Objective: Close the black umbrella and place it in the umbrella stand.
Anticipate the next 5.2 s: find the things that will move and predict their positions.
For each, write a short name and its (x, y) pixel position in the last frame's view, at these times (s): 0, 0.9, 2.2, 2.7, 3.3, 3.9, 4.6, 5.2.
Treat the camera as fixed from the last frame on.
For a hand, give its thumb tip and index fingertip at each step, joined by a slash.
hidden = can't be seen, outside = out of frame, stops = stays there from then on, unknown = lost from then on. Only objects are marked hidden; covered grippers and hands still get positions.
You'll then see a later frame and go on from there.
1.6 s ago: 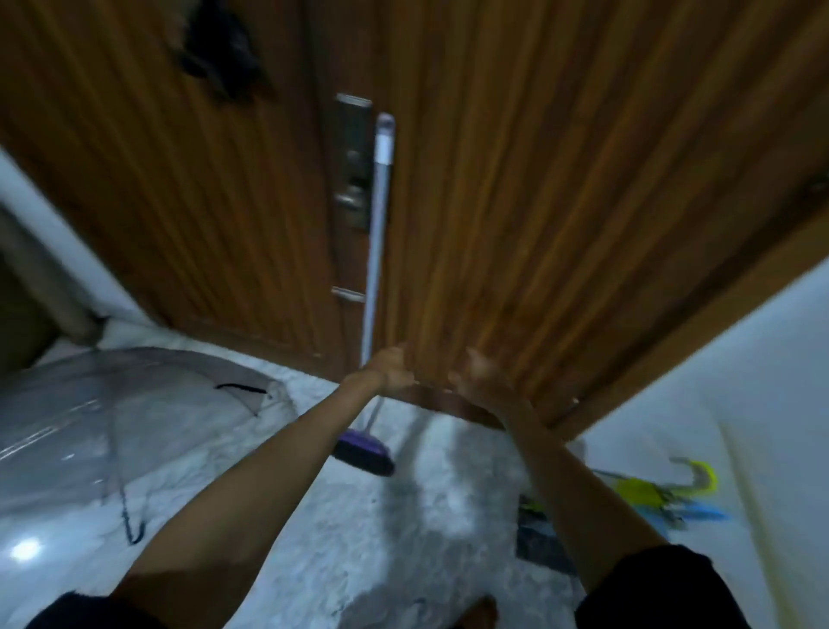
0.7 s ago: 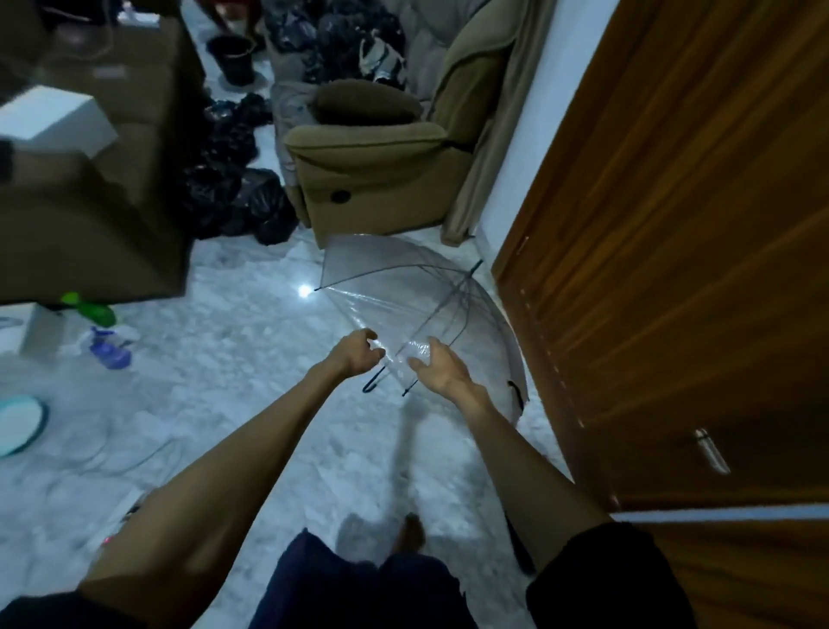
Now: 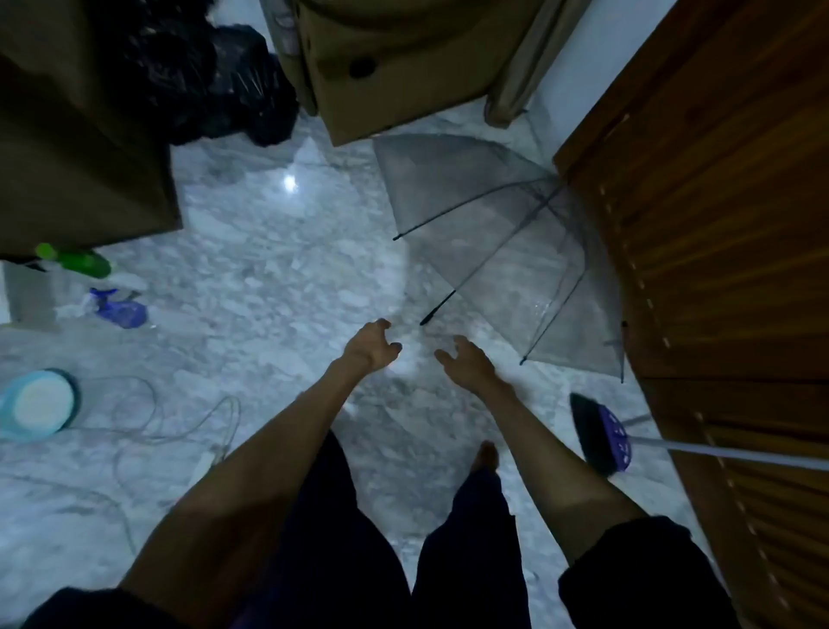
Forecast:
clear umbrella with black frame and hooked handle: (512, 240) (509, 239) outside outside outside hidden hidden hidden
left hand: (402, 343)/(386, 323) (429, 321)/(425, 315) (404, 199)/(385, 241) (406, 137)/(351, 209) (672, 111)/(603, 94) outside unknown
right hand: (434, 347)/(458, 333) (449, 290)/(468, 296) (457, 150)/(438, 163) (580, 41)/(551, 63) outside outside unknown

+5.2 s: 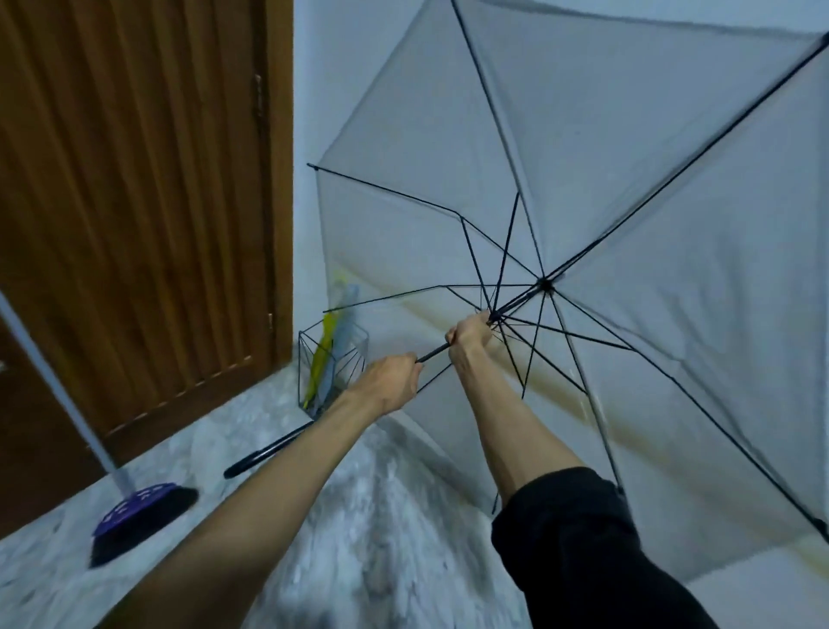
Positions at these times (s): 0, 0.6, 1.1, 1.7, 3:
clear umbrella with black frame and hooked handle: (525, 298) (502, 242) (479, 239) (436, 233) (439, 324)
left hand: (418, 362)/(407, 368) (351, 285)/(341, 289) (350, 274)/(338, 286) (303, 257)/(296, 257) (346, 383)/(331, 407)
right hand: (478, 313)/(458, 314) (478, 258)/(473, 256) (423, 259)/(413, 259) (415, 245)/(411, 249) (417, 353)/(406, 343)

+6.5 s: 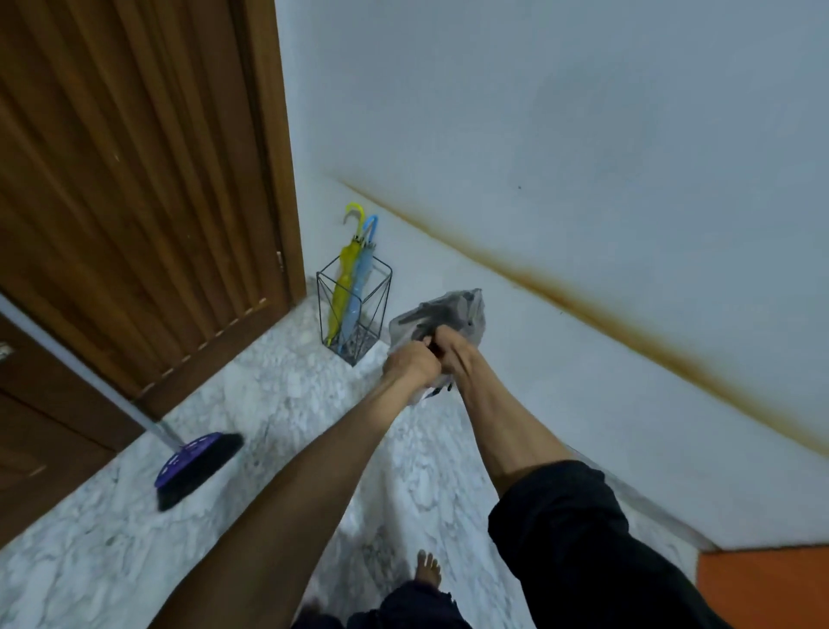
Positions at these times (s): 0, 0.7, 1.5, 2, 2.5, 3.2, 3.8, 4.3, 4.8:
clear umbrella with black frame and hooked handle: (438, 324) (435, 305) (506, 227) (476, 226) (498, 224) (558, 237) (591, 132) (642, 87) (647, 89)
left hand: (429, 357)/(418, 358) (387, 292)/(381, 286) (497, 243)/(483, 218) (476, 237)/(476, 228) (497, 258)/(481, 226) (575, 206)/(564, 206) (640, 121)/(600, 179) (691, 128)/(634, 153) (681, 111)/(655, 128)
right hand: (436, 337)/(432, 339) (478, 330)/(482, 337) (608, 273)/(629, 262) (564, 231)/(620, 158) (573, 263)/(590, 250) (640, 245)/(644, 243) (664, 173)/(677, 166) (688, 150)/(707, 153) (636, 175)/(728, 53)

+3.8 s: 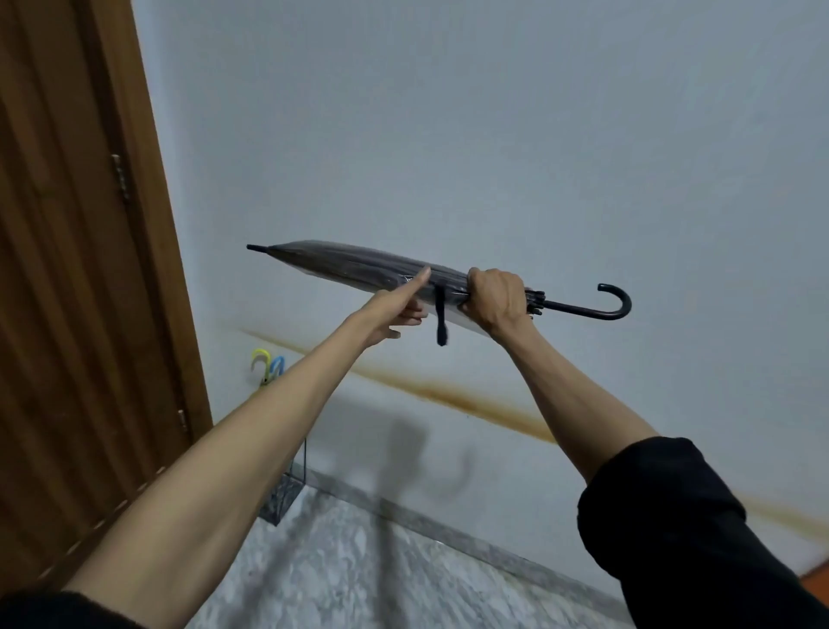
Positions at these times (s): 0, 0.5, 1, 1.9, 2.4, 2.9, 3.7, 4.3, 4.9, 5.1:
clear umbrella with black frame and hooked handle: (414, 278) (437, 247) (444, 247) (414, 203) (392, 208) (417, 209) (428, 196) (413, 198) (406, 199) (404, 199)
left hand: (433, 271)/(428, 310) (476, 269)/(445, 289) (471, 257)/(459, 269) (441, 219)/(415, 231) (424, 224)/(412, 233) (426, 227)/(420, 230) (422, 228)/(418, 234) (432, 207)/(424, 218) (430, 211)/(417, 225) (428, 204)/(414, 219)
right hand: (472, 299)/(480, 293) (485, 281)/(500, 281) (454, 302)/(486, 221) (455, 261)/(458, 259) (415, 282)/(442, 202) (448, 259)/(455, 251) (450, 252)/(456, 249) (435, 226)/(434, 241) (438, 260)/(457, 195) (454, 252)/(446, 192)

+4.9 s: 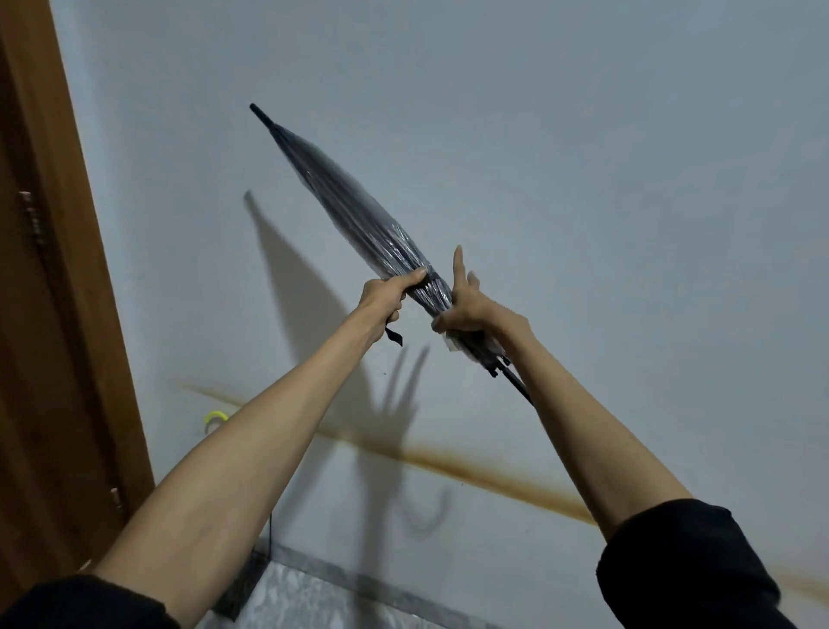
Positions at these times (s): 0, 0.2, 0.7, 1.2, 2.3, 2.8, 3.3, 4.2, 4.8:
clear umbrella with black frame and hooked handle: (399, 257) (396, 256) (421, 256) (411, 257) (416, 255) (417, 247) (427, 252) (427, 252) (417, 268)
left hand: (429, 271)/(412, 288) (425, 262)/(408, 280) (424, 282)/(428, 291) (434, 273)/(415, 291) (416, 282)/(423, 291) (430, 273)/(435, 284) (439, 271)/(438, 279) (433, 274)/(432, 282) (433, 289)/(442, 291)
right hand: (439, 330)/(459, 251) (457, 319)/(447, 250) (434, 299)/(450, 296) (438, 315)/(453, 307) (436, 300)/(442, 301) (452, 303)/(437, 313) (436, 294)/(436, 300) (447, 302)/(445, 295) (447, 313)/(444, 318)

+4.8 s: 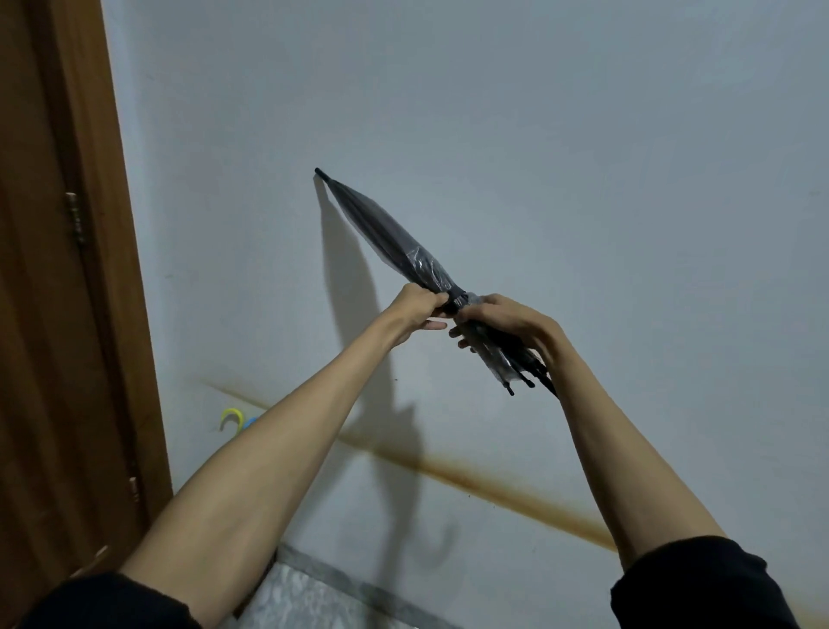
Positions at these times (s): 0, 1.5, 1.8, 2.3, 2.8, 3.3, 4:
clear umbrella with black frame and hooked handle: (430, 276) (437, 271) (437, 268) (439, 264) (439, 270) (446, 279) (380, 372)
left hand: (446, 297)/(455, 300) (447, 296)/(447, 299) (451, 289)/(448, 296) (454, 283)/(451, 291) (453, 291)/(450, 297) (465, 295)/(455, 305) (421, 375)/(409, 368)
right hand: (458, 321)/(454, 326) (450, 323)/(457, 320) (451, 319)/(458, 317) (463, 323)/(469, 320) (462, 333)/(471, 329) (474, 338)/(483, 335) (439, 367)/(457, 298)

